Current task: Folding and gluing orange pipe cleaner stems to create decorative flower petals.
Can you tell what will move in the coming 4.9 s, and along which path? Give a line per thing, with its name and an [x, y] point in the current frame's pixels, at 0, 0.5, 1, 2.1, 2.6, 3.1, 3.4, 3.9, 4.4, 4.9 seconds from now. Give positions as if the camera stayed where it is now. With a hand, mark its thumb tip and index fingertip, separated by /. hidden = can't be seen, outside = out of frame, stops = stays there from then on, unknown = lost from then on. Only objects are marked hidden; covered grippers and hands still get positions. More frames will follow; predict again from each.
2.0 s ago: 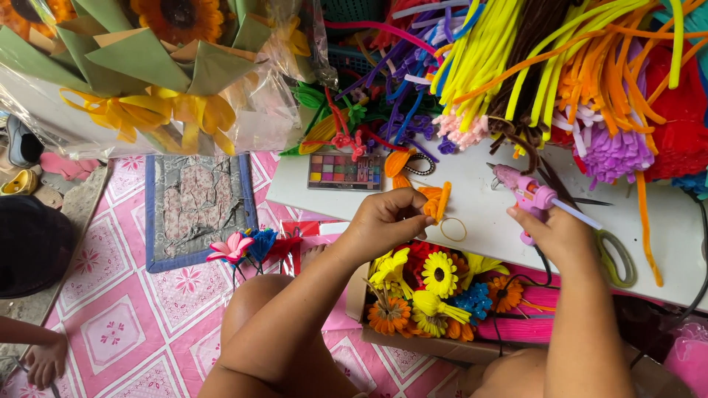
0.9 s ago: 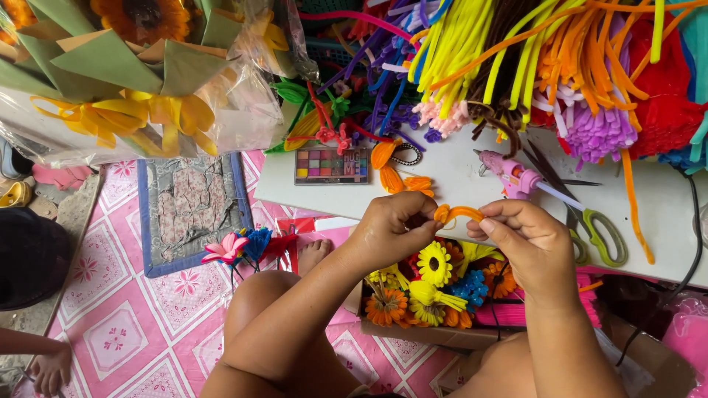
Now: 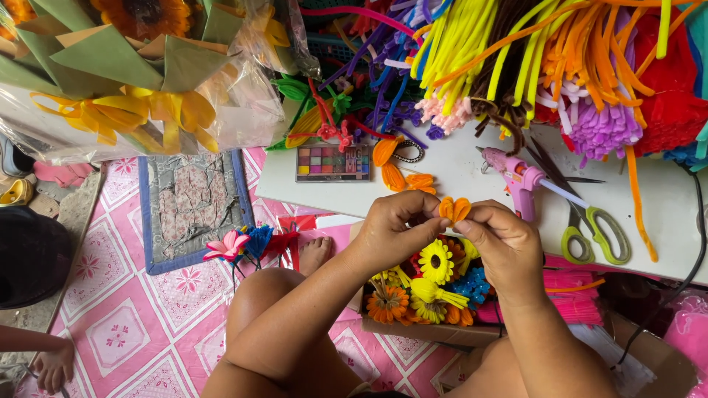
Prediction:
folded orange pipe cleaner petal: [454, 209] [455, 208] [459, 208] [458, 214] [463, 216] [476, 244] [472, 244] [477, 270] [468, 235] [466, 231]
left hand: [443, 223]/[440, 221] [444, 219]/[439, 221] [450, 222]/[445, 223] [452, 235]/[449, 237] [456, 235]/[454, 238] [461, 263]/[460, 261] [459, 259]/[458, 255] [459, 281]/[453, 284] [451, 250]/[448, 250] [445, 239]/[443, 243]
right hand: [458, 222]/[459, 230] [454, 224]/[455, 240] [463, 218]/[464, 236] [464, 230]/[461, 226] [482, 231]/[488, 199] [489, 258]/[482, 249] [486, 257]/[486, 251] [478, 258]/[472, 256] [498, 228]/[484, 215] [489, 226]/[469, 215]

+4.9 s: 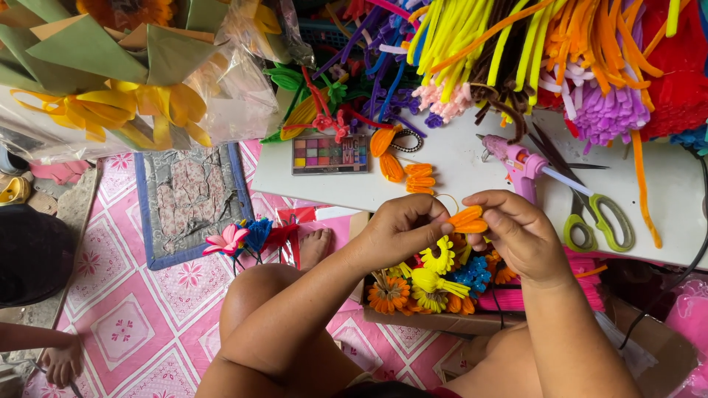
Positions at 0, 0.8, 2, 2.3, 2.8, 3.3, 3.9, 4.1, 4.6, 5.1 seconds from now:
folded orange pipe cleaner petal: [467, 220] [459, 232] [421, 172] stops
left hand: [446, 229]/[444, 234] [450, 249]/[441, 257] [353, 146]/[353, 144] [393, 187]/[394, 167] [390, 167]/[386, 155] [388, 158]/[385, 152] [376, 138]/[368, 123] [397, 124]/[390, 109] [572, 6]/[572, 7] [515, 9]/[517, 3]
right hand: [492, 214]/[471, 204] [455, 238]/[447, 233] [490, 194]/[482, 185] [487, 196]/[493, 188] [499, 201]/[502, 192] [493, 201]/[496, 192] [504, 202]/[499, 190] [523, 195]/[511, 197] [597, 192]/[581, 214] [593, 203]/[593, 203]

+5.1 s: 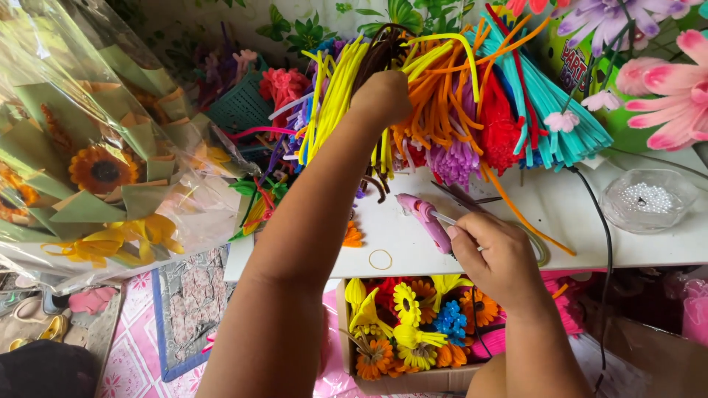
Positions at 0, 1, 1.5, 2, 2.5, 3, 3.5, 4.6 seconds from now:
orange pipe cleaner stem: hidden [376, 200] [331, 297] [349, 180] [352, 176] [341, 194] [320, 189] [334, 217]
left hand: [396, 106]/[399, 101] [326, 301]/[338, 286] [255, 348]/[265, 333] [271, 252]/[264, 246] [370, 248]/[370, 251] [371, 262]/[373, 255] [359, 260]/[363, 258] [358, 297]/[366, 283]
right hand: [455, 235]/[456, 235] [360, 285]/[342, 263] [403, 261]/[393, 257] [468, 231]/[472, 218] [398, 252]/[398, 248] [390, 265]/[393, 262] [381, 274]/[381, 274] [409, 286]/[395, 280]

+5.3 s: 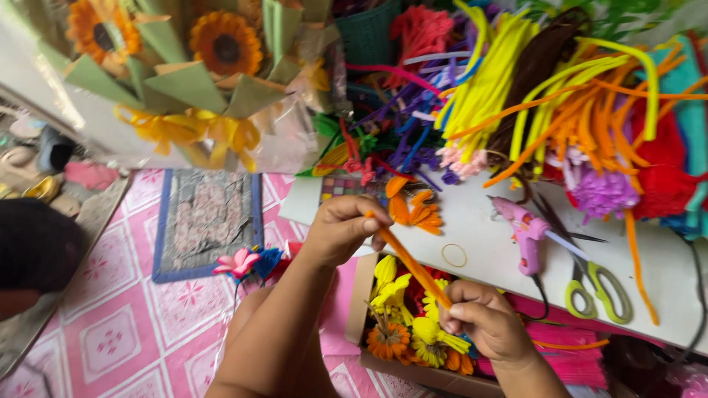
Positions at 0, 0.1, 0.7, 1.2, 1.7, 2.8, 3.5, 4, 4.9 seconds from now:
pink hot glue gun: [527, 228] [527, 228] [527, 228] [527, 228] [523, 264] [523, 273] [524, 239] [493, 226] [493, 226]
orange pipe cleaner stem: [412, 263] [411, 261] [432, 274] [446, 271] [434, 260] [408, 286] [435, 262] [441, 269] [424, 301]
left hand: [373, 223]/[383, 220] [372, 222]/[383, 220] [383, 274]/[388, 266] [441, 277]/[441, 294] [432, 268]/[436, 282] [433, 267]/[439, 287] [431, 269]/[434, 285] [437, 276]/[435, 293] [446, 279]/[456, 301]
right hand: [457, 311]/[446, 310] [460, 309]/[448, 310] [482, 287]/[475, 284] [532, 269]/[549, 270] [525, 273]/[508, 256] [521, 290]/[506, 276] [514, 252]/[518, 244] [510, 281]/[511, 269] [462, 287]/[463, 278]

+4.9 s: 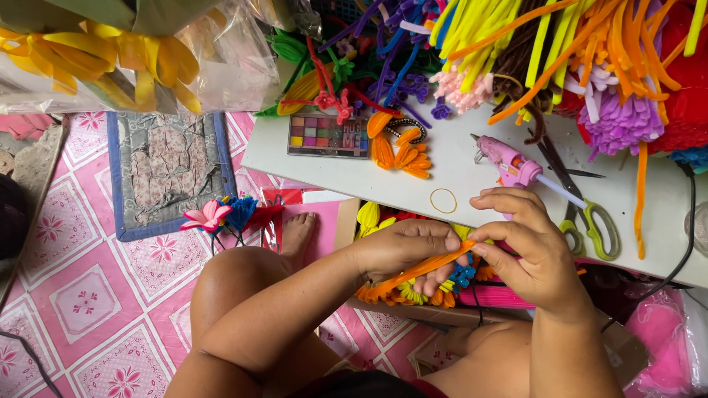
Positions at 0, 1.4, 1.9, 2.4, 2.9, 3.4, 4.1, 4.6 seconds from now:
orange pipe cleaner stem: [426, 266] [432, 238] [444, 243] [448, 235] [439, 265] [430, 272] hidden hidden
left hand: [453, 240]/[463, 262] [433, 210]/[430, 209] [441, 230]/[440, 231] [447, 254]/[445, 240] [443, 279]/[439, 266] [447, 262]/[450, 254] [434, 250]/[431, 248] [422, 228]/[422, 209]
right hand: [473, 249]/[475, 240] [456, 249]/[455, 236] [454, 237]/[459, 236] [452, 238]/[464, 233] [455, 262]/[447, 247] [461, 242]/[456, 244] [445, 254]/[446, 251] [447, 236]/[443, 234]

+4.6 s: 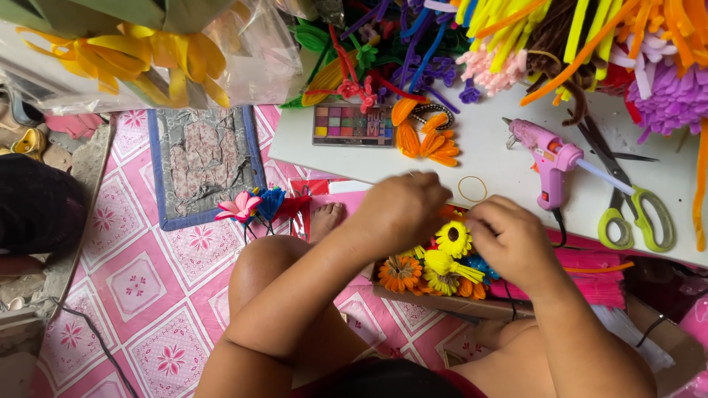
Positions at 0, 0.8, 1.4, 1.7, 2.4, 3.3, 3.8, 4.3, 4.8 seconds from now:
pink hot glue gun: [551, 154] [551, 154] [551, 154] [551, 154] [551, 154] [552, 152] [559, 241] [553, 240] [553, 240]
orange pipe cleaner stem: hidden [444, 206] [443, 211] [443, 221] [442, 230] [432, 166] [421, 157] stops
left hand: [443, 217]/[442, 197] [458, 235]/[459, 226] [450, 236]/[456, 220] [441, 226]/[442, 215] [435, 225]/[438, 216] [433, 191]/[437, 186] [423, 181]/[428, 179] stops
right hand: [472, 225]/[467, 223] [465, 238]/[466, 236] [466, 249]/[458, 248] [465, 252]/[462, 256] [459, 258]/[461, 262] [526, 173]/[551, 174] [532, 254]/[522, 236] [529, 251]/[521, 240] [531, 254]/[522, 244]

